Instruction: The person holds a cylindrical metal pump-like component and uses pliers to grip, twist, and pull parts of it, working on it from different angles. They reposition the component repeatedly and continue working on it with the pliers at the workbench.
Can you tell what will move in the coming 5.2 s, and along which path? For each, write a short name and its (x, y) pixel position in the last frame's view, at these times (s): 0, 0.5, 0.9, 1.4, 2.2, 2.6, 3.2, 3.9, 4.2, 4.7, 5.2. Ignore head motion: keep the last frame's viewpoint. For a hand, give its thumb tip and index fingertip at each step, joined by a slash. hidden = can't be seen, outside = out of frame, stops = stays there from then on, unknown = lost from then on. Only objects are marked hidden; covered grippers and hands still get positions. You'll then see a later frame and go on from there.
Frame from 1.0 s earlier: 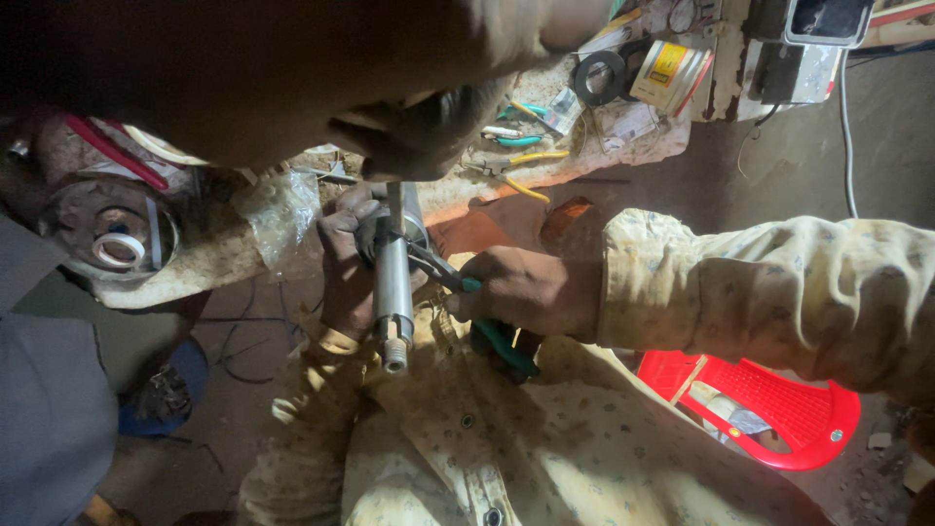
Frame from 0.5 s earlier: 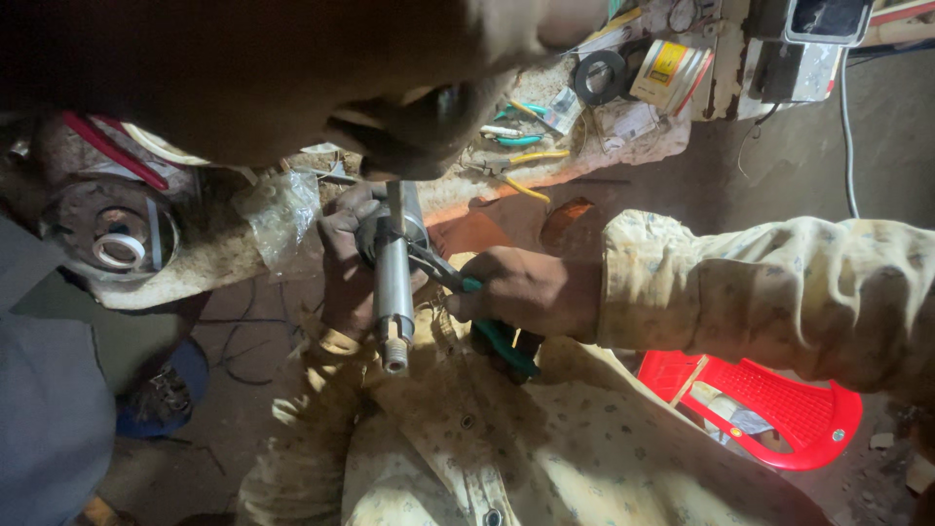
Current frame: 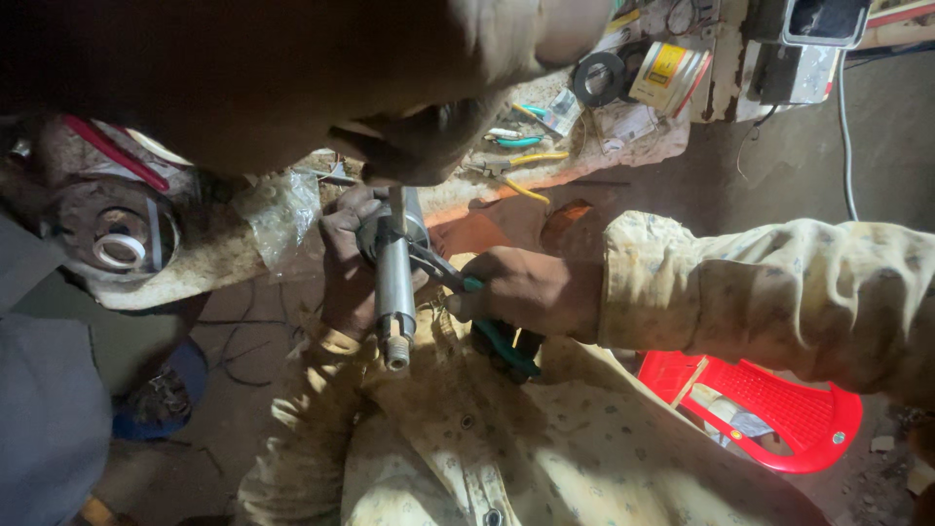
cylindrical metal pump component with shaft: (393, 257) (393, 256) (387, 247) (382, 245) (389, 256) (391, 251) (389, 243) (439, 195) (441, 196) (437, 167) (399, 146)
green-handled pliers: (470, 300) (470, 300) (467, 293) (466, 294) (471, 300) (477, 295) (504, 277) (597, 201) (595, 223) (569, 145) (592, 176)
left hand: (437, 268)/(371, 202) (437, 265)/(371, 197) (424, 232)/(360, 183) (423, 250)/(365, 194) (428, 275)/(369, 209) (429, 275)/(377, 205) (417, 267)/(373, 196) (448, 228)/(402, 139) (450, 229)/(406, 141) (455, 210)/(403, 118) (432, 198)/(394, 115)
right hand: (460, 305)/(468, 309) (452, 306)/(471, 322) (445, 299)/(462, 303) (468, 305)/(470, 305) (485, 306)/(473, 306) (461, 301)/(473, 323) (506, 293)/(492, 297) (579, 237)/(566, 200) (563, 243)/(567, 208) (533, 175)/(527, 148) (520, 166)/(528, 179)

